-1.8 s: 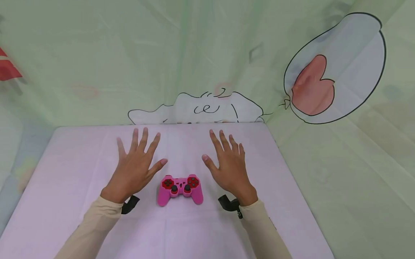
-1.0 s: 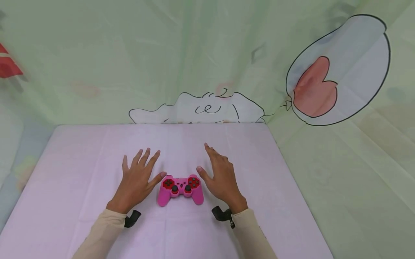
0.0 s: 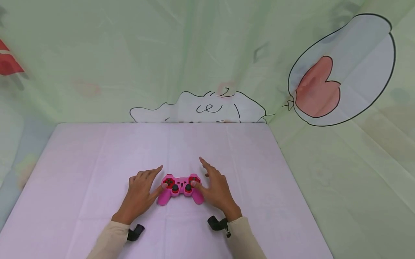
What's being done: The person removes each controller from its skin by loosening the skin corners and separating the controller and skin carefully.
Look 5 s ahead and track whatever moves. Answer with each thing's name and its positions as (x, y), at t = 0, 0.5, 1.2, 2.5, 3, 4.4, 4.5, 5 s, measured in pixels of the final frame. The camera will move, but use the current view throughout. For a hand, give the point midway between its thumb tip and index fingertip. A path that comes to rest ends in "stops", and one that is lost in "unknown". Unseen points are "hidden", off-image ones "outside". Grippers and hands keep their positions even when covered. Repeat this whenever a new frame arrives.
right hand: (205, 170) (202, 177) (202, 181) (202, 180) (201, 180) (202, 177) (202, 177) (202, 174)

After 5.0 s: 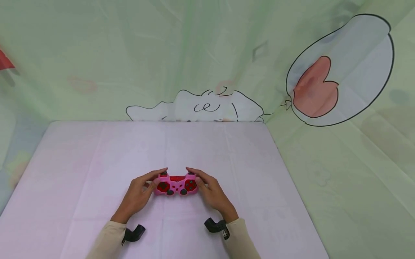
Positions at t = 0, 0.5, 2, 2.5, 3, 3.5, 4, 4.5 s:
left hand: (174, 175) (174, 175) (177, 179) (177, 183) stops
right hand: (199, 174) (200, 175) (197, 179) (197, 181) stops

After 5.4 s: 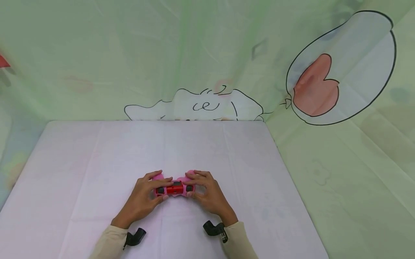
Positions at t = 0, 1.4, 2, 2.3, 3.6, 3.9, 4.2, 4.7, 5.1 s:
right hand: (194, 188) (191, 186) (194, 185) (194, 186) (199, 192) (202, 191) (205, 193) (206, 189) (199, 186)

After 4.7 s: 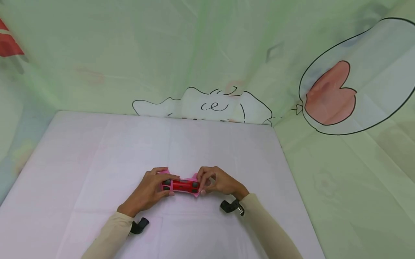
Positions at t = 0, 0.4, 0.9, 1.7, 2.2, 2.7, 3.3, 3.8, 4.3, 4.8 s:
left hand: (186, 187) (187, 187) (188, 184) (182, 187) (177, 187) (178, 194) (176, 195) (168, 198) (165, 194) (173, 191)
right hand: (210, 192) (203, 188) (199, 189) (199, 190) (197, 190) (196, 191) (195, 189) stops

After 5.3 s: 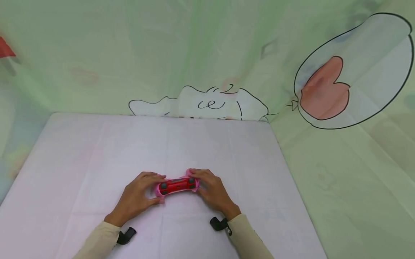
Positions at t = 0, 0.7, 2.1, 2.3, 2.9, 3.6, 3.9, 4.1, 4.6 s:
left hand: (175, 190) (173, 180) (171, 177) (172, 178) (170, 178) (169, 181) (172, 180) (175, 179) (179, 179)

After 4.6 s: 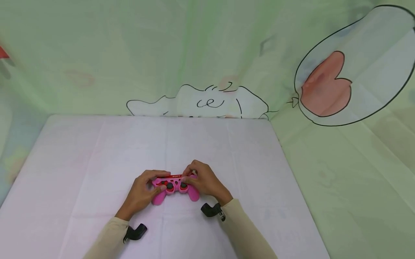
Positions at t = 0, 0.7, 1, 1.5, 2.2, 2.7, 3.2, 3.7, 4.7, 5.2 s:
left hand: (178, 180) (179, 181) (179, 181) (179, 182) (179, 182) (178, 179) (177, 176) (177, 177) (176, 186) (176, 188)
right hand: (192, 180) (192, 178) (192, 186) (193, 188) (194, 191) (189, 181) (178, 184) (178, 181) (180, 188) (182, 190)

